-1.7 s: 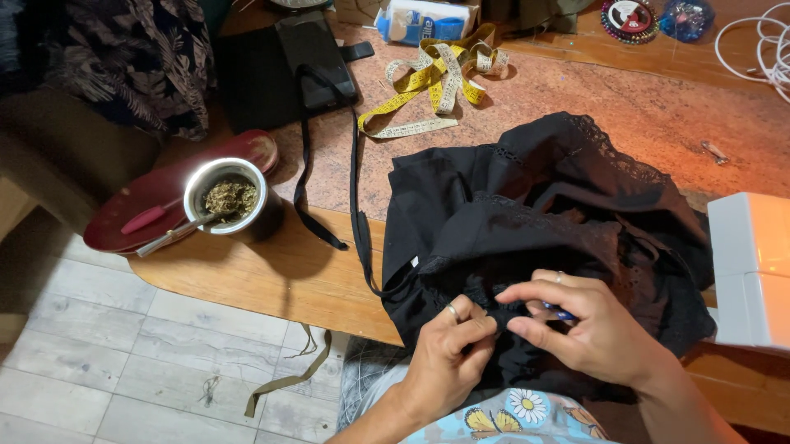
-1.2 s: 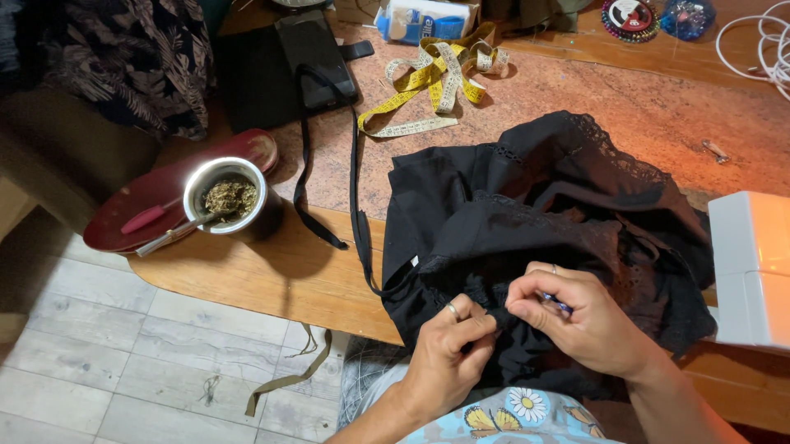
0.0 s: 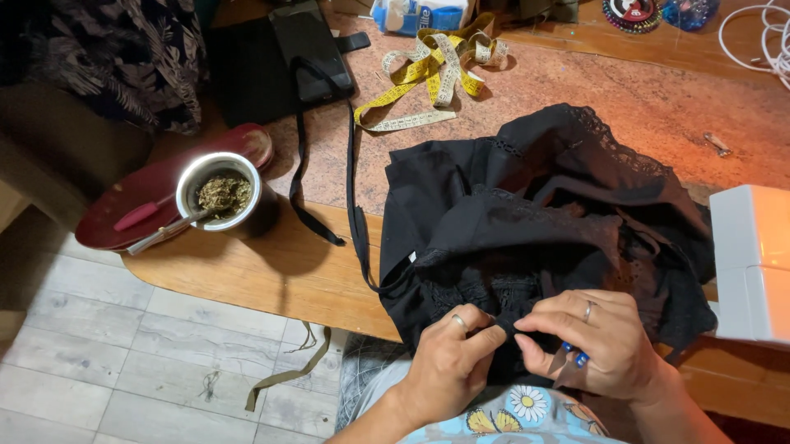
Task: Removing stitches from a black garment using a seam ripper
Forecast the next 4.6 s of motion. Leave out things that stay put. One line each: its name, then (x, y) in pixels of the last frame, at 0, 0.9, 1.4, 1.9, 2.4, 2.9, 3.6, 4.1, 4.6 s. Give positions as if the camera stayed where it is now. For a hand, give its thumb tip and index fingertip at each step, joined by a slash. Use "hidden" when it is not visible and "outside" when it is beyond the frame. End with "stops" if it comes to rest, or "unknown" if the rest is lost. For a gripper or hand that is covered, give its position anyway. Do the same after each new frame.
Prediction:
black lace-trimmed garment: (543, 247) (542, 249) (546, 252) (554, 259) (558, 258) (552, 255) (557, 260) (532, 244) (530, 253)
blue thread snips: (571, 360) (595, 324) (583, 323) (571, 321) (559, 319) (598, 339) (645, 361) (674, 266) (589, 207)
left hand: (488, 336)/(503, 333) (485, 337)/(503, 336) (441, 338)/(467, 336) (453, 370)/(438, 297) (528, 365)/(481, 333) (393, 319)/(381, 325) (446, 287)/(460, 240) (417, 219)/(418, 216) (423, 299)/(421, 257)
right hand: (518, 335)/(522, 325) (558, 300)/(557, 295) unknown

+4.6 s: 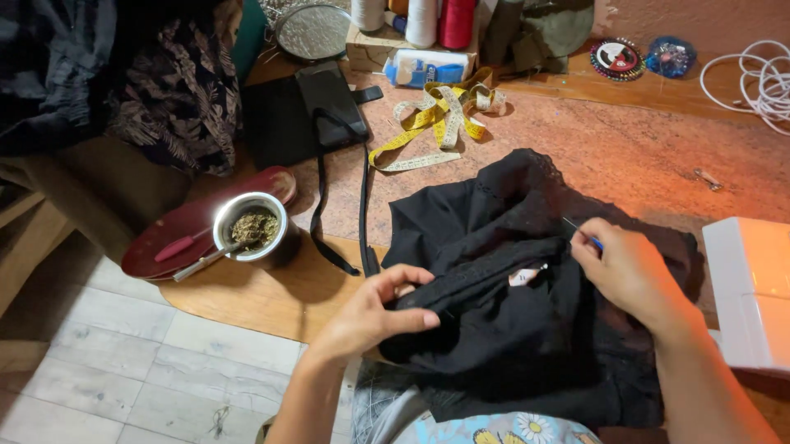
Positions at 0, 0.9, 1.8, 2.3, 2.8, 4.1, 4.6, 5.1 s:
black lace-trimmed garment: (535, 281) (519, 273) (540, 287) (543, 288) (540, 287) (539, 287) (540, 284) (547, 285)
blue thread snips: (590, 238) (501, 308) hidden hidden hidden (643, 261) (706, 272) (779, 285)
left hand: (434, 323)/(432, 283) (424, 328)/(423, 272) (410, 294)/(414, 292) (411, 291)/(414, 290) (408, 296)/(416, 289) (441, 311)/(445, 288) (443, 305)/(441, 295) (430, 304)/(423, 295)
right hand: (579, 248)/(581, 254) (455, 329)/(446, 283) unknown

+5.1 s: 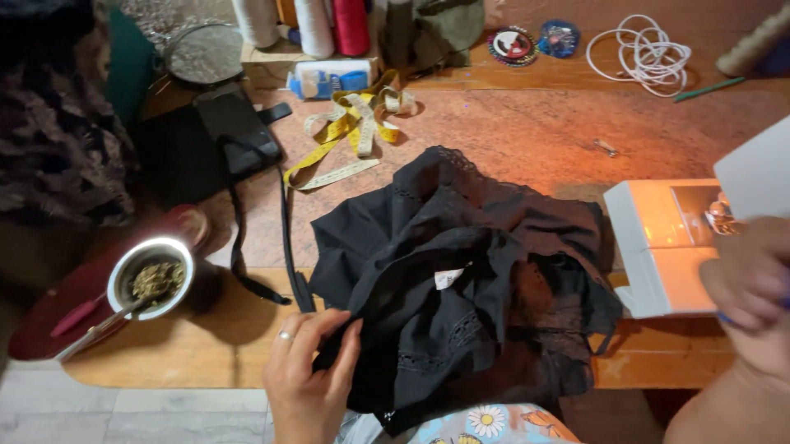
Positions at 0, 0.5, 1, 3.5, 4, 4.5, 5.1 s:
blue thread snips: (651, 242) (712, 242) (553, 283) hidden hidden hidden (498, 200)
left hand: (355, 323)/(346, 317) (349, 325)/(338, 320) (348, 333)/(333, 326) (342, 330)/(338, 328) (330, 325)/(327, 325) (364, 325)/(357, 304) (363, 276)/(367, 276)
right hand: (781, 257)/(789, 265) (719, 203)/(656, 178) (493, 288)/(487, 280) unknown

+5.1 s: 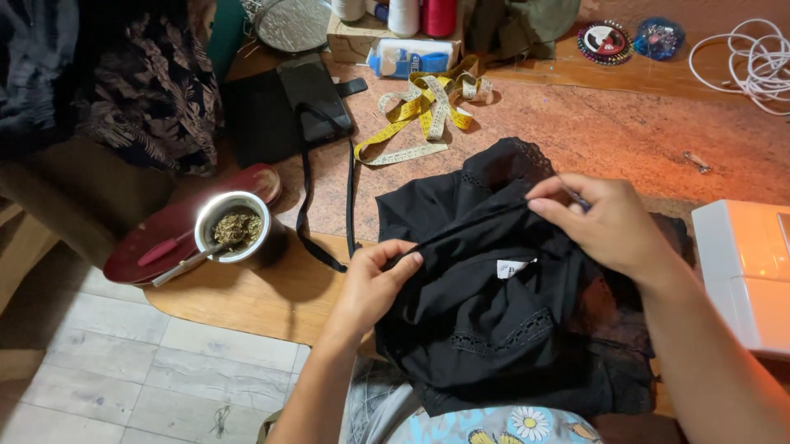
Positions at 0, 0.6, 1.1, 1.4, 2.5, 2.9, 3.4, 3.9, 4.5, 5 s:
blue thread snips: (578, 200) (600, 263) (550, 289) (530, 285) (521, 282) (520, 281) (525, 281) (584, 270) (583, 267) (549, 259)
left hand: (419, 257)/(423, 257) (448, 278)/(444, 252) (496, 272)/(498, 259) (497, 273)/(496, 261) (497, 273)/(497, 261) (497, 272)/(496, 260) (499, 271)/(497, 260) (496, 267)/(493, 259) (503, 316)/(499, 302) (413, 293)/(397, 276)
right hand: (535, 207)/(532, 204) (575, 263)/(563, 250) (539, 301)/(539, 280) (524, 299)/(530, 281) (519, 295)/(521, 284) (517, 293)/(519, 285) (518, 291)/(524, 284) (554, 276)/(550, 254) (547, 287)/(547, 243) (508, 268)/(503, 238)

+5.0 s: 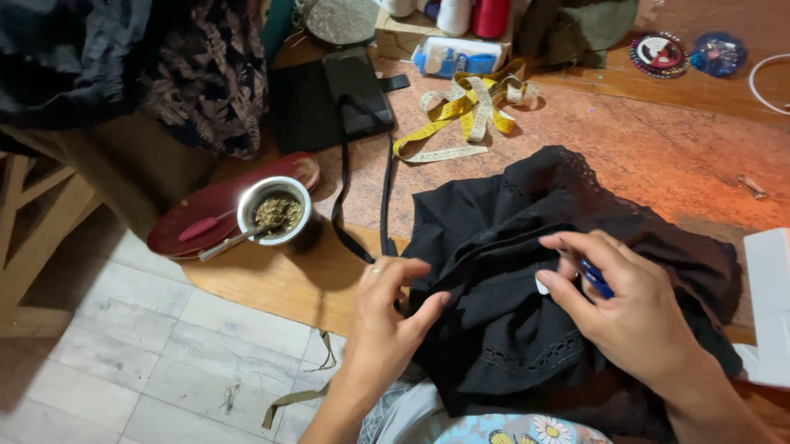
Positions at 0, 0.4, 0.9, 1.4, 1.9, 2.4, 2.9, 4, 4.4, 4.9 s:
blue thread snips: (590, 273) (538, 240) (557, 238) (573, 250) (675, 291) (682, 299) (715, 322) (547, 200) (535, 202) (526, 199)
left hand: (445, 294)/(429, 275) (450, 273)/(454, 270) (454, 285)/(461, 283) (455, 297)/(457, 295) (476, 332)/(457, 283) (507, 342)/(489, 319) (455, 334)/(450, 326) (424, 285)/(430, 284) (459, 279)/(428, 316) (488, 302)/(466, 305)
right hand: (545, 278)/(542, 247) (513, 244)/(503, 217) (531, 235)/(516, 220) (537, 260)/(529, 236) (596, 288)/(616, 271) (641, 303)/(638, 281) (676, 305)/(661, 317) (511, 203)/(514, 206) (502, 201)/(506, 205) (495, 197)/(503, 199)

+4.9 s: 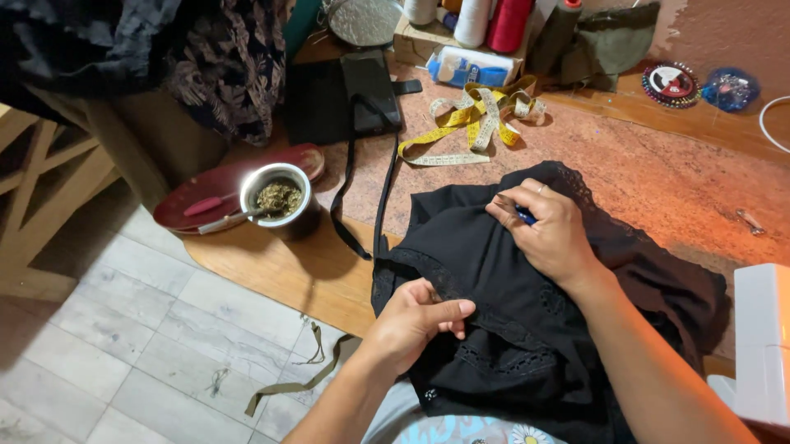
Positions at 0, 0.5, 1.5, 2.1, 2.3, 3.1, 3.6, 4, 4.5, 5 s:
black lace-trimmed garment: (548, 297) (549, 306) (543, 310) (533, 310) stops
blue thread snips: (521, 212) (511, 220) (545, 228) (516, 310) (516, 304) (517, 288) (510, 301) (526, 280) (503, 300) (526, 281)
left hand: (473, 308)/(451, 309) (475, 310)/(458, 323) (477, 314)/(468, 335) (473, 316)/(470, 328) (474, 316)/(465, 335) (475, 317)/(464, 339) (474, 317)/(465, 338) (475, 318)/(463, 340) (475, 318)/(468, 333) (476, 318)/(463, 339)
right hand: (491, 207)/(499, 210) (486, 209)/(490, 213) (500, 241)/(499, 231) (484, 320)/(511, 303) (488, 312)/(513, 294) (491, 299)/(511, 271) (485, 309)/(508, 289) (496, 292)/(521, 268) (478, 304)/(502, 286) (495, 286)/(524, 267)

